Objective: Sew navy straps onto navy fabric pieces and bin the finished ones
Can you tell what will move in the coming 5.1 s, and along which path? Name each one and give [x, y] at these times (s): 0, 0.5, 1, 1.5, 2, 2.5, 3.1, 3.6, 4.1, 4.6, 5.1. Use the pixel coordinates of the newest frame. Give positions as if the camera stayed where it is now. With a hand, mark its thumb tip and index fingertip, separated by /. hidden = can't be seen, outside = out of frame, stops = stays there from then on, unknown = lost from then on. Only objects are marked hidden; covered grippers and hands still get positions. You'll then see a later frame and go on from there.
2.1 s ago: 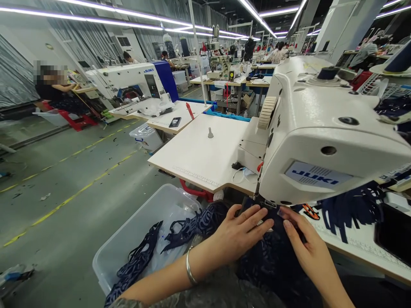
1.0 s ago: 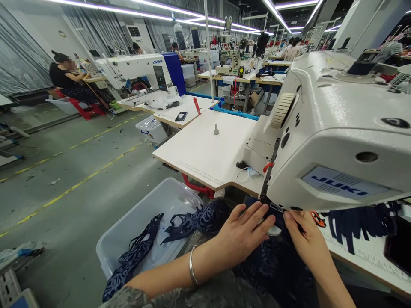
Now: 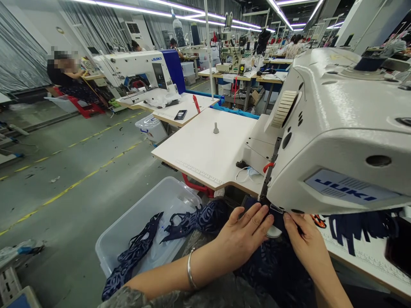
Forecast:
navy patterned fabric piece (bra): [274, 258] [275, 259] [271, 256] [273, 251] [283, 262] [268, 263] [273, 258] [277, 255] [281, 255] [284, 258] [283, 264]
navy strap with metal slider: hidden hidden hidden hidden hidden hidden hidden hidden hidden [347, 222] [315, 216]
left hand: [265, 236]/[272, 219] [265, 236]/[272, 220] [266, 232]/[269, 215] [270, 232]/[275, 217] [252, 226]/[253, 223] [252, 233]/[271, 227] [257, 231]/[272, 217] [260, 230]/[271, 218] [256, 224]/[269, 216] [263, 229]/[273, 221] [271, 294]/[279, 232]
right hand: [285, 217]/[277, 214] [285, 218]/[277, 216] [283, 213]/[272, 207] [291, 232]/[284, 231] [318, 260]/[314, 263] [277, 219]/[277, 224] [283, 211]/[286, 211] [284, 210]/[284, 211] [352, 217]/[352, 223] [344, 207]/[349, 217] [304, 216]/[300, 215]

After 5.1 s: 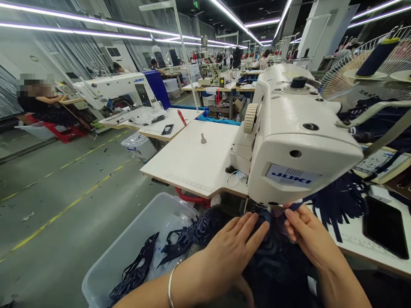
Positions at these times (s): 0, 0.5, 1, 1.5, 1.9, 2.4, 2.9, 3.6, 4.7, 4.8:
navy patterned fabric piece (bra): [273, 257] [272, 254] [271, 255] [271, 253] [273, 254] [279, 257] [281, 258] [279, 253] stops
navy strap with metal slider: [294, 207] [280, 209] [280, 211] [276, 211] [277, 211] [271, 212] hidden hidden hidden hidden
left hand: [266, 288]/[266, 227] [258, 238]/[267, 228] [259, 238]/[268, 229] [258, 240]/[268, 230] [260, 237]/[270, 228] [266, 237]/[270, 221] [271, 234]/[269, 215] stops
right hand: [285, 208]/[284, 209] [271, 207]/[274, 208] [270, 210]/[275, 213] [269, 210]/[271, 208] [270, 210]/[270, 205] [267, 199]/[265, 200] [269, 189]/[269, 181] [264, 187]/[265, 179] stops

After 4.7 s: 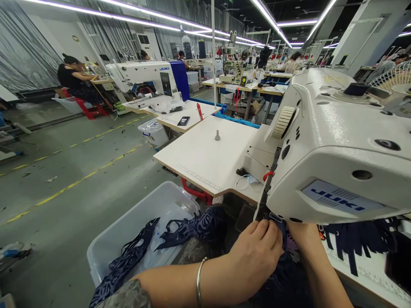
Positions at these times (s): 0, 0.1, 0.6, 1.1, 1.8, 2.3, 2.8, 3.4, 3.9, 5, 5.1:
navy patterned fabric piece (bra): [289, 274] [289, 273] [285, 268] [254, 249] [246, 257] [275, 289] [269, 287] [268, 294] [278, 304] stops
navy strap with metal slider: hidden hidden hidden hidden [346, 264] [300, 233] [298, 233] [300, 233] [302, 233] [317, 283] [318, 288]
left hand: [286, 253]/[281, 230] [286, 251]/[281, 229] [282, 250]/[281, 231] [220, 219]/[206, 227] [187, 188]/[184, 194] [276, 254]/[282, 253] [272, 251]/[276, 251] [267, 259]/[264, 269] [281, 286]/[279, 288] [278, 267]/[281, 266] [279, 267]/[282, 267]
right hand: [278, 200]/[277, 193] [277, 199]/[278, 191] [274, 198]/[274, 189] [282, 207]/[275, 195] outside [285, 256]/[281, 252] [281, 259]/[276, 253] [278, 263]/[269, 254] [289, 255]/[276, 250] [287, 269]/[291, 271] [287, 271]/[289, 274]

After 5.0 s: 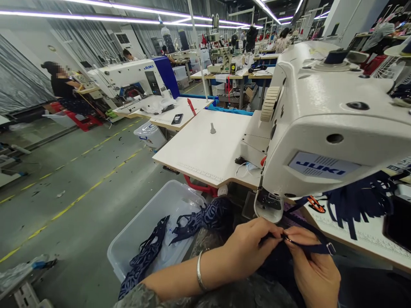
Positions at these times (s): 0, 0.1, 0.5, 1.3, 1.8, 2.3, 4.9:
navy patterned fabric piece (bra): [279, 269] [279, 270] [281, 272] [278, 268] [276, 265] [273, 251] [283, 241]
navy strap with metal slider: [313, 248] [315, 252] [317, 256] [311, 241] [302, 229] [284, 204] [295, 204]
left hand: [278, 240]/[281, 238] [279, 240]/[281, 240] [280, 244]/[284, 245] [278, 243]/[283, 244] [277, 237]/[277, 236] [267, 232]/[276, 223] [275, 223]/[274, 205]
right hand: [287, 240]/[290, 242] [287, 242]/[288, 244] [289, 244]/[286, 244] [287, 240]/[288, 239] [283, 233]/[282, 230] [274, 210]/[277, 205] unknown

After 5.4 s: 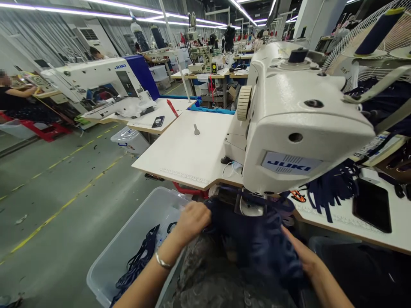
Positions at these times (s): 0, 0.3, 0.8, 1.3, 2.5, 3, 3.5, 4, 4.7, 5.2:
navy patterned fabric piece (bra): [257, 241] [248, 245] [268, 253] [263, 250] [256, 241] [260, 243] [262, 239] [262, 237] [259, 234] [266, 232]
left hand: [207, 213]/[209, 216] [205, 221]/[206, 220] [258, 239]/[256, 235] [263, 246]/[254, 241] [253, 224]/[263, 215] [254, 222]/[265, 215] [251, 215]/[259, 203] [251, 214]/[258, 202] [247, 212]/[254, 201] [269, 234]/[260, 203]
right hand: [285, 227]/[276, 230] [270, 244]/[271, 250] [273, 215]/[264, 216] [269, 218]/[263, 216] [266, 216]/[261, 202] [270, 208]/[272, 196] [265, 195]/[272, 205] [265, 196]/[269, 202] [263, 196]/[271, 206] [267, 196]/[270, 196]

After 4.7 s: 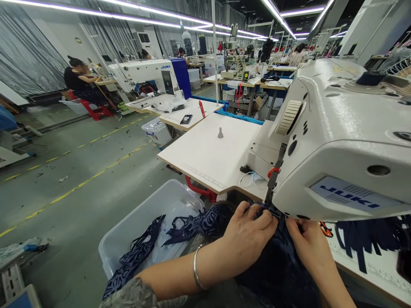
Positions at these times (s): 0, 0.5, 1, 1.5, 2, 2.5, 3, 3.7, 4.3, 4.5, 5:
navy patterned fabric piece (bra): [277, 257] [285, 257] [284, 258] [283, 256] [282, 254] [282, 249] [283, 253] [294, 282] [292, 280] [286, 281] [281, 271]
navy strap with metal slider: hidden hidden hidden hidden hidden hidden hidden [374, 240] [315, 224] [318, 240] [306, 223]
left hand: [267, 229]/[277, 219] [292, 260]/[285, 224] [276, 246]/[285, 228] [273, 245]/[282, 225] [274, 246]/[282, 225] [265, 232]/[276, 220] [272, 246]/[278, 223] [290, 252]/[290, 255] [292, 243]/[281, 231] [286, 244]/[286, 233] [273, 239]/[282, 234]
right hand: [286, 216]/[293, 229] [291, 217]/[293, 218] [289, 217]/[292, 217] [289, 217]/[291, 220] [288, 218]/[293, 219] [297, 212]/[285, 212] [302, 236]/[291, 236] [357, 236]/[362, 245] [344, 239]/[328, 236] [319, 229]/[294, 227] [290, 224]/[288, 222]

